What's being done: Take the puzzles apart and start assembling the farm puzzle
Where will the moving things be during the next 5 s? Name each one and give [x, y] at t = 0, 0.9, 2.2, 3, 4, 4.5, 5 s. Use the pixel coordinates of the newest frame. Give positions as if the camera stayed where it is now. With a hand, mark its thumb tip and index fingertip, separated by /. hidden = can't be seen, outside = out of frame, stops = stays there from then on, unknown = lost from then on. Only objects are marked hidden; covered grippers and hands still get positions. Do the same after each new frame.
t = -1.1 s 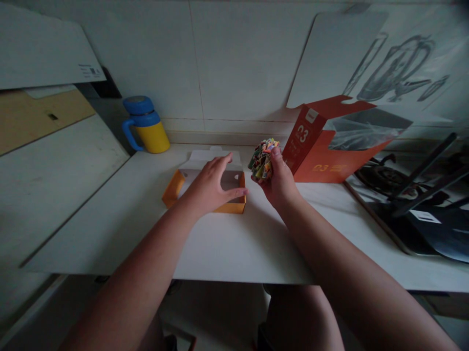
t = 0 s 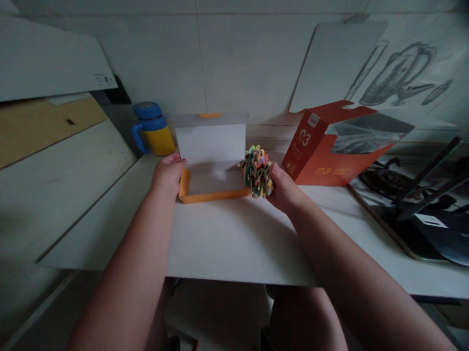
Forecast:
small orange cardboard box: [213, 177] [235, 168] [237, 151] stops
stack of colorful puzzle pieces: [258, 172] [242, 185] [241, 185] [238, 179] [241, 186] stops
left hand: [190, 161]/[185, 156] [217, 172]/[214, 168] [219, 163]/[210, 149] [248, 200]/[237, 164] [246, 202]/[240, 173] [246, 203]/[240, 168] [248, 204]/[243, 172]
right hand: [270, 165]/[248, 161] [236, 200]/[242, 181] [235, 203]/[238, 179] [233, 196]/[242, 170] [241, 205]/[244, 169] [239, 205]/[242, 178] [236, 202]/[241, 180]

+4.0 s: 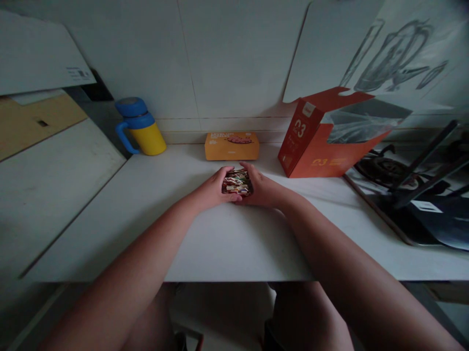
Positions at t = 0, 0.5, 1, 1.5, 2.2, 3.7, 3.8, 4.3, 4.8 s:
left hand: [242, 199]/[235, 169] [242, 200]/[235, 164] [244, 201]/[238, 168] [239, 202]/[235, 174] [237, 201]/[234, 175] [234, 200]/[232, 170] [234, 198]/[231, 169] [231, 196]/[232, 170] [231, 194]/[230, 170]
right hand: [237, 202]/[239, 165] [236, 203]/[237, 174] [231, 200]/[236, 176] [236, 202]/[238, 174] [236, 202]/[237, 174] [237, 197]/[238, 173] [237, 197]/[238, 172] [236, 198]/[238, 167] [244, 195]/[242, 168]

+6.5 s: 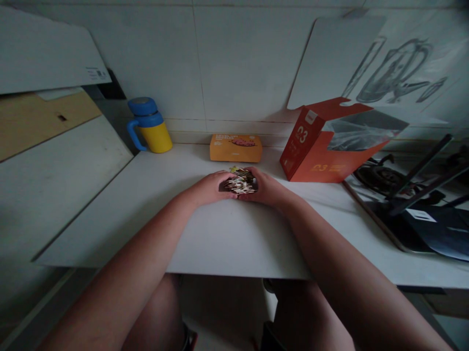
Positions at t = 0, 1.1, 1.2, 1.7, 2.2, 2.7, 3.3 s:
stack of colorful puzzle pieces: [240, 181] [248, 175] [253, 170] [256, 166] [254, 167] [252, 169] [243, 177]
left hand: [236, 197]/[239, 179] [233, 179]/[233, 173] [234, 181]/[235, 175] [235, 183]/[235, 176] [235, 181]/[237, 175] [230, 183]/[228, 178] [226, 182]/[221, 182]
right hand: [239, 199]/[241, 172] [242, 188]/[249, 169] [245, 181]/[255, 166] [247, 174]/[261, 161] [246, 176]/[259, 162] [243, 180]/[255, 164] [237, 191]/[246, 168]

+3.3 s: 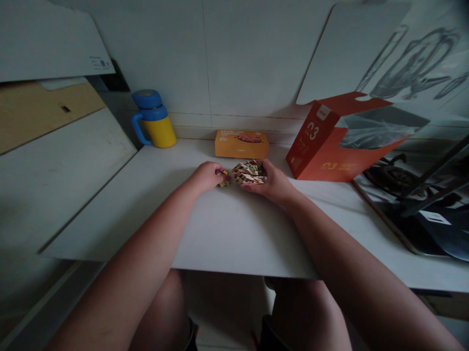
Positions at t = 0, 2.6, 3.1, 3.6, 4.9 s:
stack of colorful puzzle pieces: [249, 174] [244, 180] [244, 182] [243, 181] [241, 174]
right hand: [243, 187]/[252, 165] [243, 199]/[246, 172] [243, 199]/[245, 173] [241, 198]/[244, 172] [243, 185]/[247, 166]

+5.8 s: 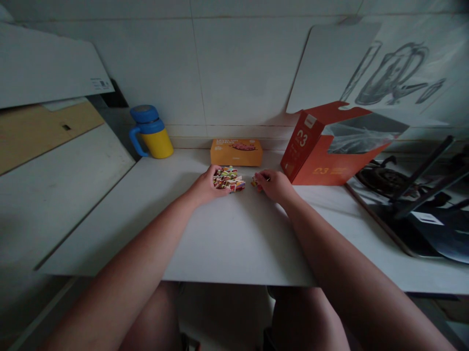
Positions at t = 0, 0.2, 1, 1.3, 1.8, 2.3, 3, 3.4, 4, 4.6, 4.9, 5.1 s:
stack of colorful puzzle pieces: [228, 179] [228, 179] [228, 178] [228, 178] [223, 176] [219, 171] [228, 177] [233, 181] [234, 182] [231, 186] stops
left hand: [231, 192]/[224, 171] [231, 192]/[224, 172] [231, 191]/[223, 172] [231, 191]/[223, 171] [228, 188]/[219, 170] [224, 181]/[212, 167] [233, 185]/[224, 171] [237, 187]/[232, 172] [235, 187]/[234, 175] stops
right hand: [256, 175]/[256, 182] [259, 175]/[259, 180] [250, 186]/[247, 181] [261, 183]/[257, 182] [246, 185]/[249, 185] [259, 186]/[256, 179] [240, 191]/[238, 167] [240, 190]/[241, 174] [238, 188]/[247, 177] [239, 183]/[246, 180] [240, 182]/[248, 178] [242, 179]/[252, 174]

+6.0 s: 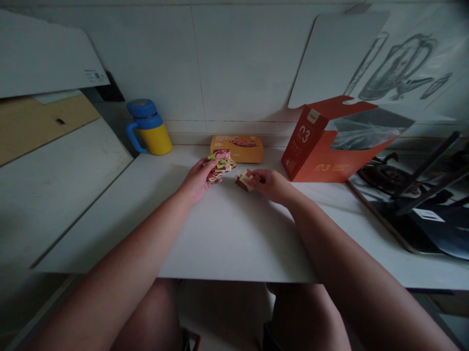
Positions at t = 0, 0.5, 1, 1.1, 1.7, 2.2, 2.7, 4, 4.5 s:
stack of colorful puzzle pieces: [220, 166] [220, 167] [221, 166] [222, 167] [232, 184] [218, 169] [219, 171] [232, 180] [226, 176]
brown and green puzzle piece: [243, 184] [239, 193] stops
cream and red puzzle piece: [245, 178] [251, 185] [262, 196] stops
lime green and peach puzzle piece: hidden hidden hidden hidden [240, 175] [240, 208] [237, 215] stops
yellow-green and pink puzzle piece: hidden hidden hidden hidden hidden hidden hidden [257, 174] [287, 217]
left hand: [219, 161]/[218, 159] [220, 162]/[218, 161] [220, 161]/[217, 160] [222, 162]/[218, 161] [239, 182]/[237, 175] [220, 163]/[216, 162] [222, 164]/[217, 163] [235, 173]/[233, 170] [229, 167]/[226, 167]
right hand: [247, 180]/[251, 186] [252, 181]/[251, 184] [256, 186]/[260, 184] [251, 181]/[254, 176] [241, 181]/[249, 176] [241, 204]/[244, 204] [256, 210]/[263, 210] [258, 170]/[257, 168] [276, 204]/[281, 203]

